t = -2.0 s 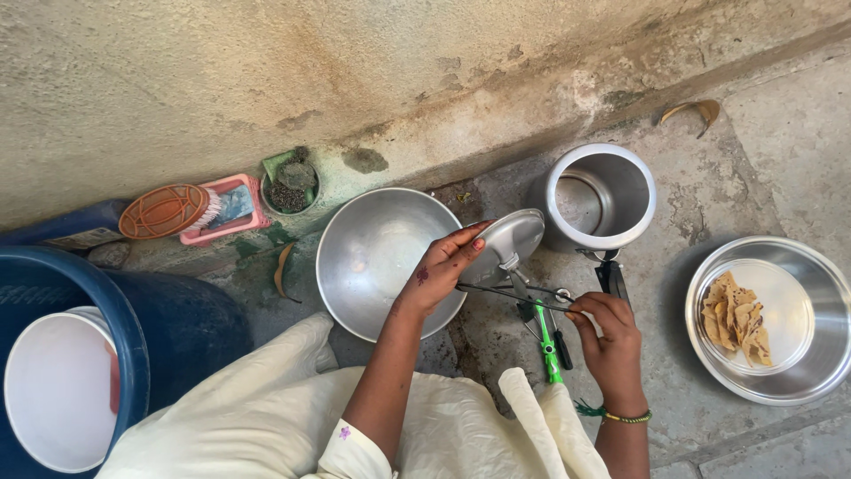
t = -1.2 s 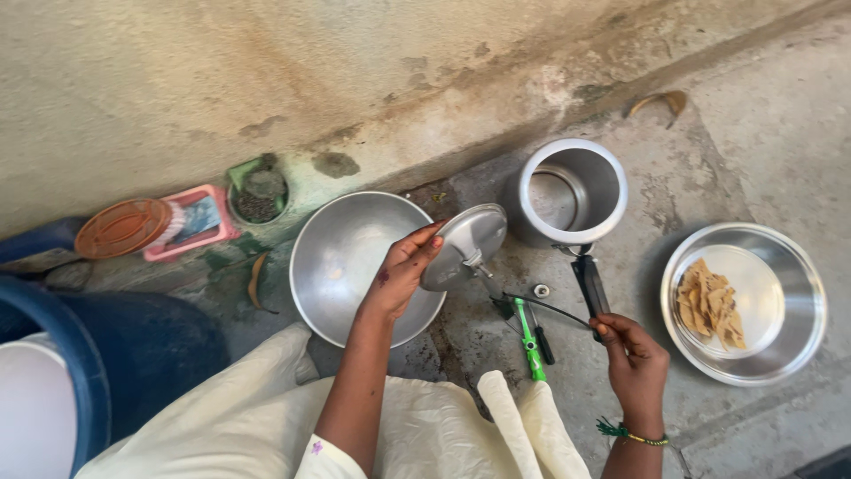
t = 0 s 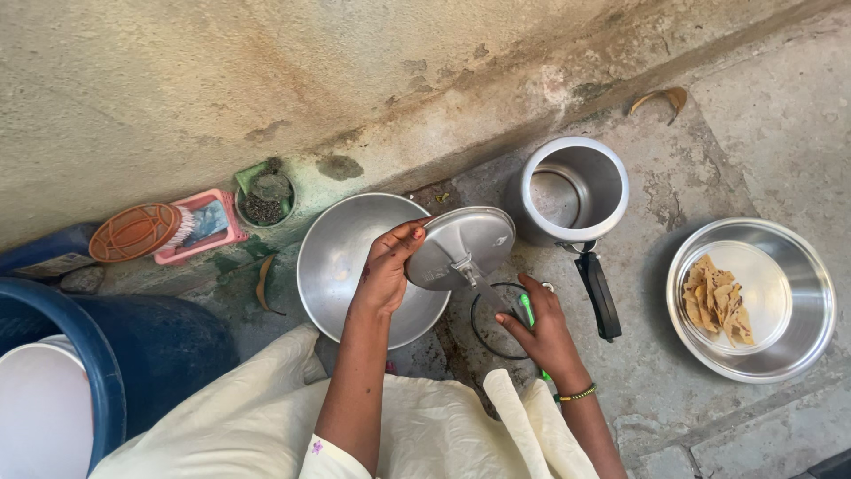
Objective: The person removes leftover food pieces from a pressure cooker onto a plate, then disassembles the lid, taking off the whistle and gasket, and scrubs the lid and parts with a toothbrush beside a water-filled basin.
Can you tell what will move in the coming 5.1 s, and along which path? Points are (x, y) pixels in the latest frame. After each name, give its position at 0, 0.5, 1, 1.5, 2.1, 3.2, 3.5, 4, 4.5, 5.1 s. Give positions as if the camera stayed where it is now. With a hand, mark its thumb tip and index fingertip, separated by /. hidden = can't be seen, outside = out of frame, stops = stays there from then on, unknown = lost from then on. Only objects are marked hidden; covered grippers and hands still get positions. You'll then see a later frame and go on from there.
pressure cooker lid with black handle: (460, 249) (456, 245) (486, 221) (481, 218) (478, 220) (373, 205) (365, 209) (372, 212) (385, 209) (432, 192)
green toothbrush: (533, 327) (533, 327) (533, 327) (548, 335) (539, 336) (582, 348) (585, 345) (591, 331) (582, 313) (557, 274)
left hand: (418, 230)/(431, 224) (405, 218)/(413, 216) (472, 247)/(478, 259) (461, 236)/(472, 249) (460, 237)/(468, 254) (382, 227)/(398, 230) (372, 228)/(388, 228) (374, 232)/(394, 231) (384, 230)/(405, 234) (425, 224)/(433, 235)
right hand: (498, 319)/(521, 277) (499, 314)/(502, 306) (484, 309)/(483, 303) (556, 358)/(560, 349) (542, 359)/(553, 351) (589, 357)/(604, 360) (596, 355)/(607, 350) (593, 345)/(608, 344) (589, 330)/(597, 317) (562, 317)/(569, 288)

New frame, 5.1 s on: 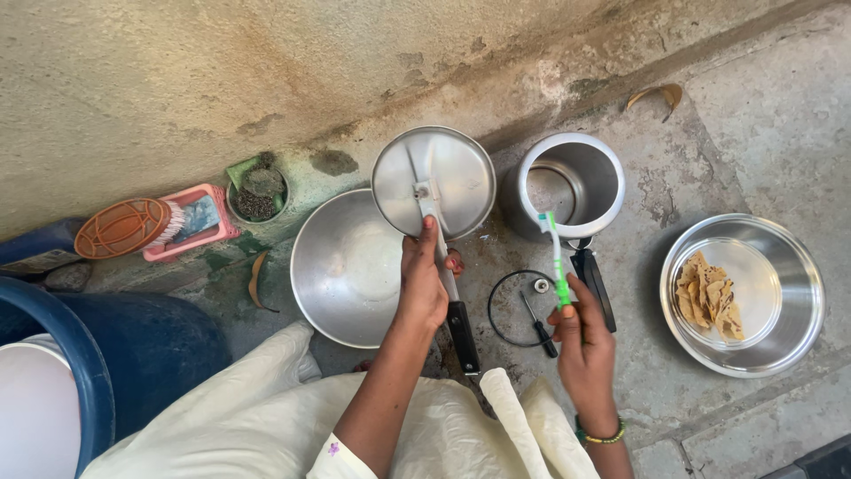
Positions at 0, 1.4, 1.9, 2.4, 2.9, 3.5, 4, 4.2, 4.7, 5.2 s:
pressure cooker lid with black handle: (433, 185) (470, 206) (477, 208) (482, 209) (491, 216) (496, 221) (499, 223) (498, 223) (495, 223) (502, 239)
green toothbrush: (558, 267) (534, 269) (541, 266) (547, 264) (557, 260) (560, 258) (565, 257) stops
left hand: (427, 217)/(434, 229) (462, 238)/(461, 238) (469, 239)/(464, 238) (473, 243)/(458, 230) (480, 249)/(462, 231) (485, 256)/(463, 234) (488, 256)/(461, 227) (487, 256)/(462, 227) (484, 255)/(460, 226) (489, 269)/(467, 241)
right hand: (563, 310)/(570, 280) (524, 296)/(545, 262) (529, 292)/(550, 258) (539, 291)/(558, 256) (546, 287)/(567, 254) (549, 286)/(569, 254) (557, 286)/(574, 255) (561, 294)/(582, 265) (560, 297)/(575, 268) (566, 288)/(575, 260)

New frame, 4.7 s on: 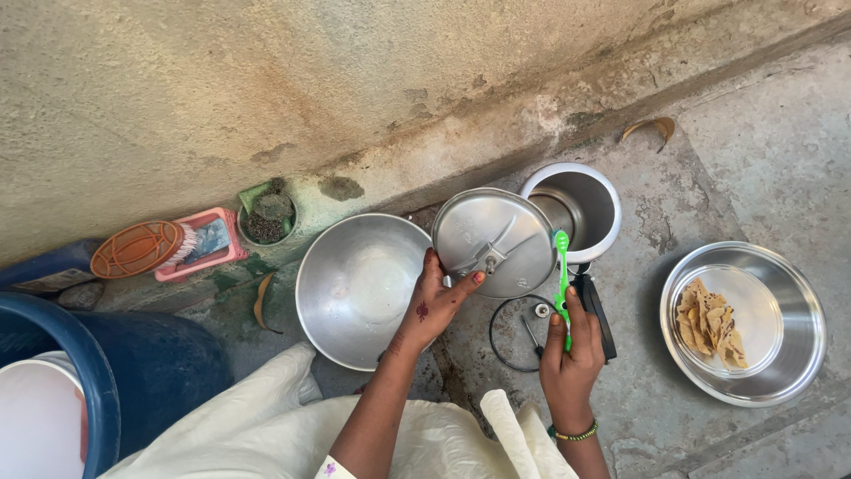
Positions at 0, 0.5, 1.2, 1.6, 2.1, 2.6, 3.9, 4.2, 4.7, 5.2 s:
pressure cooker lid with black handle: (493, 245) (500, 260) (498, 264) (499, 267) (501, 270) (500, 270) (498, 267) (494, 261) stops
green toothbrush: (562, 290) (563, 284) (559, 285) (558, 286) (556, 284) (555, 283) (547, 279) (525, 293) (486, 310) (489, 306)
left hand: (483, 275)/(460, 247) (487, 288)/(466, 261) (485, 287)/(468, 271) (487, 294)/(462, 267) (488, 301)/(457, 264) (490, 301)/(459, 262) (493, 305)/(453, 266) (491, 302)/(443, 263) (488, 300)/(439, 258) (486, 300)/(441, 256)
right hand: (557, 316)/(570, 289) (562, 308)/(570, 280) (559, 309)/(566, 279) (558, 311)/(565, 282) (558, 311)/(564, 280) (556, 311)/(562, 279) (551, 310)/(554, 278) (530, 319)/(538, 291) (499, 331)/(499, 304) (504, 329)/(504, 306)

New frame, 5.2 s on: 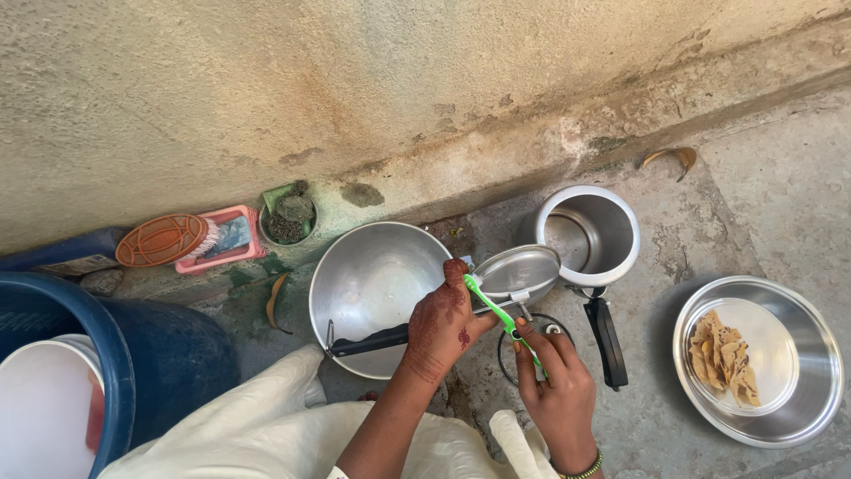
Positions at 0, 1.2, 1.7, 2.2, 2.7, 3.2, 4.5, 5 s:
green toothbrush: (507, 323) (511, 317) (515, 313) (500, 318) (522, 307) (512, 308) (511, 307) (484, 318)
right hand: (520, 347)/(522, 324) (526, 341)/(528, 316) (530, 338)/(533, 313) (510, 347)/(514, 321) (534, 336)/(541, 312) (518, 336)/(526, 314) (513, 332)/(522, 318) (491, 349)/(498, 323)

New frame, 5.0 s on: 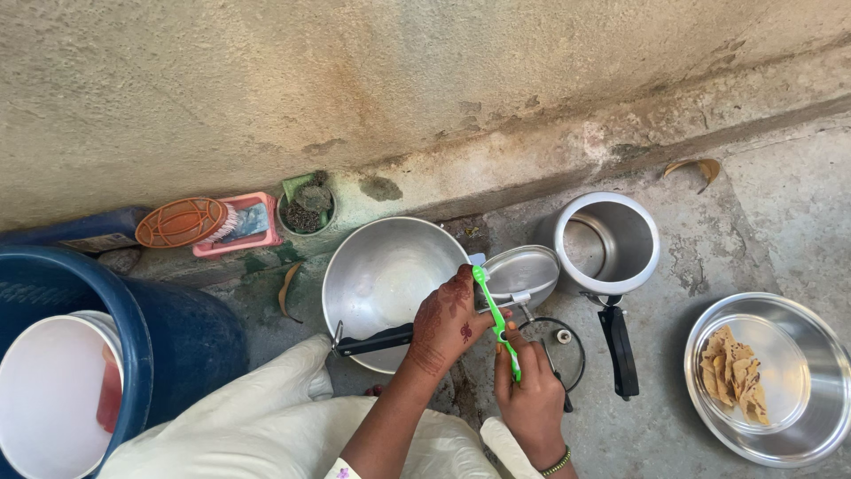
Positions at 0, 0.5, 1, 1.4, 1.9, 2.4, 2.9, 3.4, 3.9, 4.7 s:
pressure cooker lid with black handle: (516, 278) (518, 278) (520, 277) (523, 273) (534, 280) (523, 268) (510, 251) (510, 253) (513, 255) (518, 262)
green toothbrush: (497, 319) (544, 303) (541, 303) (542, 293) (508, 328) (518, 296) (496, 284) (508, 277) (519, 272) (525, 281)
left hand: (509, 315)/(473, 278) (513, 318)/(471, 273) (513, 316)/(472, 277) (517, 318)/(473, 280) (523, 316)/(481, 281) (516, 306)/(476, 269) (503, 282)/(465, 260) (506, 287)/(466, 261) (510, 292)/(467, 264) (517, 299)/(472, 269)
right hand: (503, 350)/(511, 325) (544, 330)/(555, 316) (540, 331)/(553, 319) (543, 331)/(557, 304) (515, 364)/(517, 321) (531, 330)/(525, 286) (505, 314)/(506, 276) (513, 304)/(518, 267) (524, 294)/(531, 264) (523, 303)/(533, 276)

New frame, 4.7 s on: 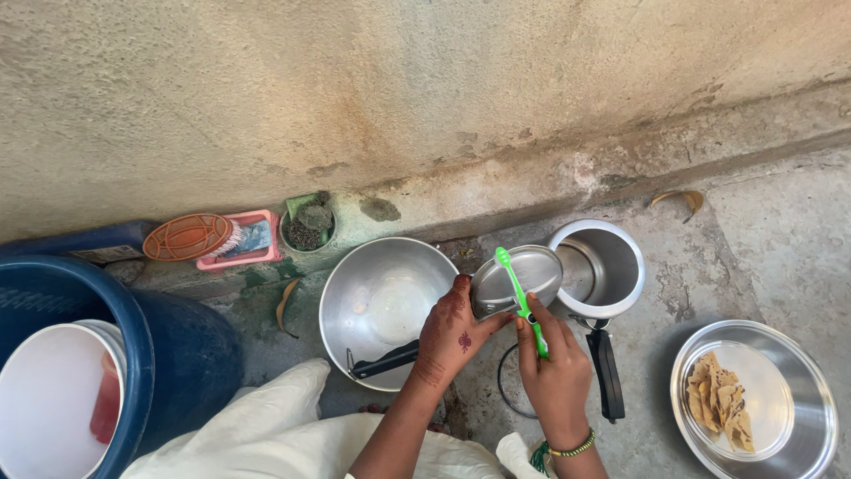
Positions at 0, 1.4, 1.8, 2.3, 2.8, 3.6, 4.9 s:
pressure cooker lid with black handle: (516, 282) (515, 282) (515, 282) (521, 283) (551, 283) (541, 307) (516, 289)
green toothbrush: (523, 301) (535, 295) (517, 303) (540, 296) (619, 292) (604, 288) (526, 335)
left hand: (514, 317)/(472, 286) (513, 316)/(474, 288) (512, 315)/(474, 288) (519, 318)/(478, 288) (542, 327)/(524, 300) (522, 336)/(516, 322) (509, 322)/(504, 300)
right hand: (521, 321)/(531, 296) (535, 313)/(547, 294) (518, 323)/(528, 300) (538, 318)/(550, 298) (603, 317)/(623, 296) (568, 311)/(599, 284) (524, 355)/(532, 331)

